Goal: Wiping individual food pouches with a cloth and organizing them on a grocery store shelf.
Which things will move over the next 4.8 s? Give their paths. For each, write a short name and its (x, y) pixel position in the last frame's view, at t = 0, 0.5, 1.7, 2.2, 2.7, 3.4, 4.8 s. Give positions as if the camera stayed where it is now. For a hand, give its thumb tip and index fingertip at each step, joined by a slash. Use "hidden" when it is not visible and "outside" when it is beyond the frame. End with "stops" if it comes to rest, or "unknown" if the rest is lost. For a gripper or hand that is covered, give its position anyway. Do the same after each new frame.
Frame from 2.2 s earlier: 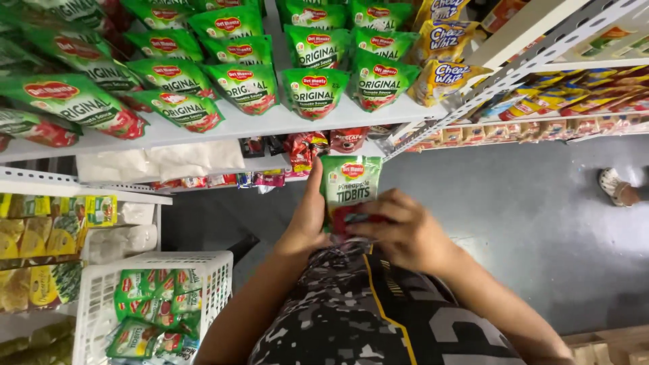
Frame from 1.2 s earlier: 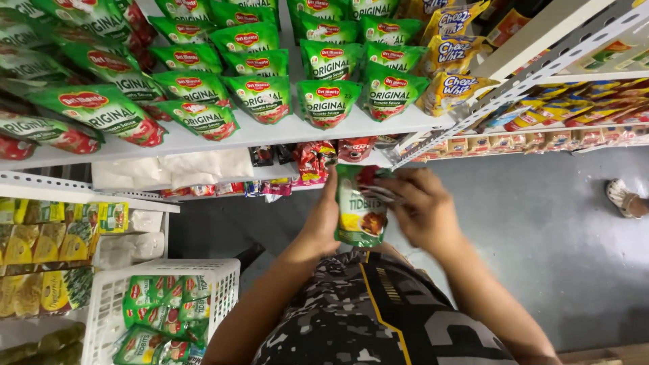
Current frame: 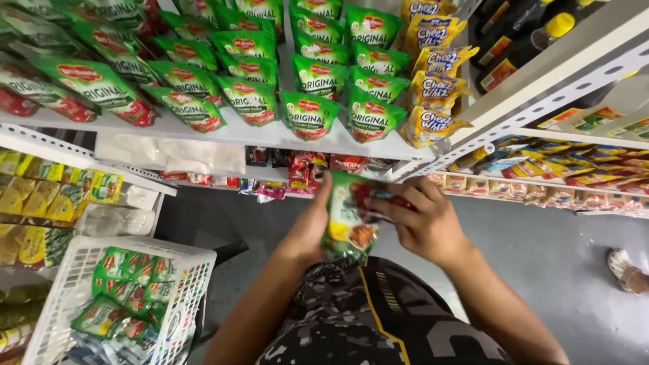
green pineapple tidbits pouch: (351, 214) (360, 207) (308, 202) (278, 169) (279, 174) (294, 171) (291, 182)
dark red cloth: (377, 201) (364, 196) (305, 201) (324, 225) (329, 233) (331, 238) (274, 215)
left hand: (330, 166)/(364, 188) (338, 160)/(354, 178) (277, 166)/(317, 189) (285, 173)/(292, 163) (296, 193)/(297, 172) (307, 184)/(295, 165) (247, 158)/(297, 171)
right hand: (388, 210)/(364, 208) (376, 218)/(360, 210) (323, 226)/(303, 205) (332, 214)/(331, 197) (330, 222)/(323, 211) (325, 210)/(325, 219) (290, 225)/(280, 212)

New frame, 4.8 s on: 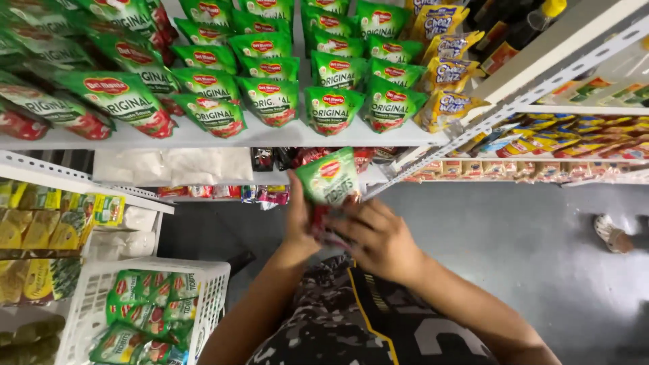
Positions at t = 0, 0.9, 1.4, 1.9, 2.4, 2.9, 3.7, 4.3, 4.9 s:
green pineapple tidbits pouch: (332, 190) (366, 213) (345, 196) (346, 210) (349, 206) (351, 196) (381, 197) (372, 182) (353, 206)
dark red cloth: (330, 223) (394, 205) (362, 208) (365, 209) (364, 187) (342, 241) (381, 200) (358, 214) (353, 196)
left hand: (288, 170)/(335, 178) (348, 188)/(353, 193) (328, 176)/(350, 175) (310, 177)/(354, 165) (318, 166)/(354, 158) (319, 162)/(358, 153) (360, 157)/(381, 180) (348, 150)/(384, 141) (327, 167)/(360, 168)
right hand: (347, 231)/(335, 219) (385, 196)/(391, 198) (371, 212)/(365, 201) (380, 219)/(364, 208) (375, 203)/(365, 190) (372, 264)/(342, 251) (404, 208)/(382, 204) (387, 231)/(382, 219) (374, 217)/(360, 199)

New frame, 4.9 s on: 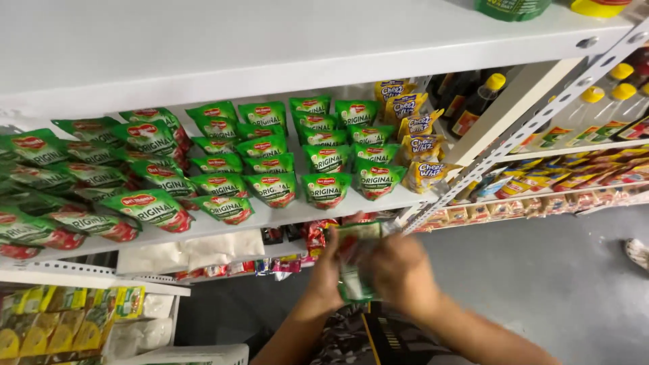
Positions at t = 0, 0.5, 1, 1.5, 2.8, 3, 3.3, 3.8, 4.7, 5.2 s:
green pineapple tidbits pouch: (358, 261) (348, 248) (342, 262) (341, 256) (348, 259) (350, 255) (358, 258) (352, 267) (352, 261) (351, 257)
dark red cloth: (356, 251) (356, 281) (360, 262) (347, 257) (366, 239) (347, 280) (345, 290) (368, 265) (355, 301) (375, 238)
left hand: (329, 226)/(360, 224) (316, 214)/(350, 204) (302, 227)/(341, 215) (301, 226)/(338, 208) (303, 230)/(344, 205) (305, 225)/(346, 205) (326, 225)/(363, 215) (317, 229)/(360, 219) (314, 223)/(360, 212) (313, 221)/(354, 213)
right hand: (379, 270)/(363, 254) (376, 279)/(364, 274) (372, 268)/(355, 267) (358, 269)/(350, 257) (381, 253)/(363, 241) (368, 286)/(348, 280) (357, 296)/(346, 289) (381, 282)/(365, 274) (374, 297)/(354, 292) (384, 251)/(374, 246)

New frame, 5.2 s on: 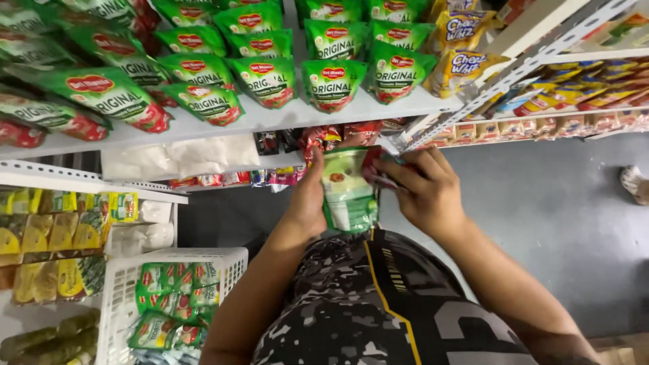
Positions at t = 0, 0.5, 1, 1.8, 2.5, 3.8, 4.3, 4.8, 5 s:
green pineapple tidbits pouch: (350, 189) (351, 188) (357, 181) (363, 191) (359, 197) (347, 182) (346, 180) (354, 184) (347, 192)
dark red cloth: (378, 168) (354, 184) (352, 204) (366, 190) (385, 184) (371, 199) (386, 233) (346, 204) (366, 197)
left hand: (308, 148)/(356, 139) (312, 145)/(356, 136) (322, 150)/(364, 141) (323, 151)/(367, 135) (319, 152)/(365, 140) (308, 147)/(337, 134) (321, 162)/(344, 152) (320, 167)/(358, 163) (305, 161)/(354, 155)
right hand: (388, 182)/(377, 177) (366, 195)/(355, 189) (374, 217)/(353, 202) (373, 194)/(363, 191) (386, 195)/(378, 191) (357, 234)/(373, 184) (376, 200)/(378, 193) (366, 206)/(356, 197) (383, 207)/(365, 196)

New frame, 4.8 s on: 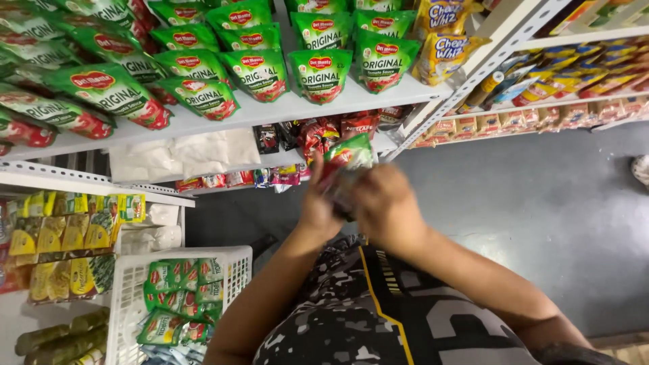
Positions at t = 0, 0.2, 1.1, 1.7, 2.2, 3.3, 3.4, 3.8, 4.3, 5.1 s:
green pineapple tidbits pouch: (348, 169) (340, 177) (346, 171) (362, 167) (359, 166) (359, 176) (349, 173) (346, 183) (339, 187) (348, 176)
dark red cloth: (339, 189) (358, 181) (348, 211) (334, 201) (336, 184) (362, 157) (369, 176) (353, 162) (347, 180) (355, 160)
left hand: (313, 154)/(351, 149) (297, 147)/(346, 141) (303, 133)/(359, 127) (325, 120)/(378, 125) (319, 124)/(368, 138) (322, 125)/(373, 136) (308, 121)/(364, 132) (306, 140)/(358, 137) (301, 146)/(347, 144) (308, 136)/(346, 139)
right hand: (358, 190)/(348, 182) (375, 190)/(357, 180) (356, 228)/(338, 223) (347, 216)/(330, 210) (348, 193)/(338, 188) (370, 171)/(356, 163) (383, 181)/(365, 178) (370, 183)/(350, 161) (359, 190)/(344, 172) (364, 179)/(353, 155)

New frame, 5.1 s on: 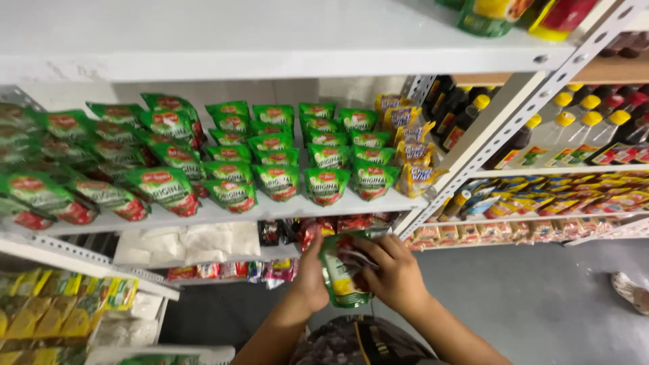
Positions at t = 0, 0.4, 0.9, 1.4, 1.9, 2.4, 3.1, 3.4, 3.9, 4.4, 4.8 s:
green pineapple tidbits pouch: (346, 269) (356, 277) (342, 265) (323, 228) (330, 234) (323, 238) (328, 239) (330, 240) (323, 241) (325, 238) (320, 248)
dark red cloth: (354, 253) (359, 249) (353, 254) (344, 259) (360, 251) (355, 267) (351, 263) (357, 258) (361, 278) (355, 277) (355, 285)
left hand: (314, 231)/(345, 237) (328, 236)/(352, 239) (313, 226)/(349, 227) (293, 213)/(319, 208) (316, 223)/(322, 218) (307, 227)/(317, 223) (311, 227)/(320, 225) (313, 226)/(318, 222) (305, 219)/(315, 216) (307, 222)/(321, 216) (303, 233)/(316, 230)
right hand: (361, 271)/(353, 249) (365, 261)/(354, 246) (362, 266)/(353, 247) (352, 273)/(352, 252) (369, 266)/(361, 251) (353, 272)/(350, 260) (351, 271)/(346, 258) (365, 264)/(352, 250) (356, 267)/(358, 279) (358, 270)/(360, 266) (355, 287)/(353, 282)

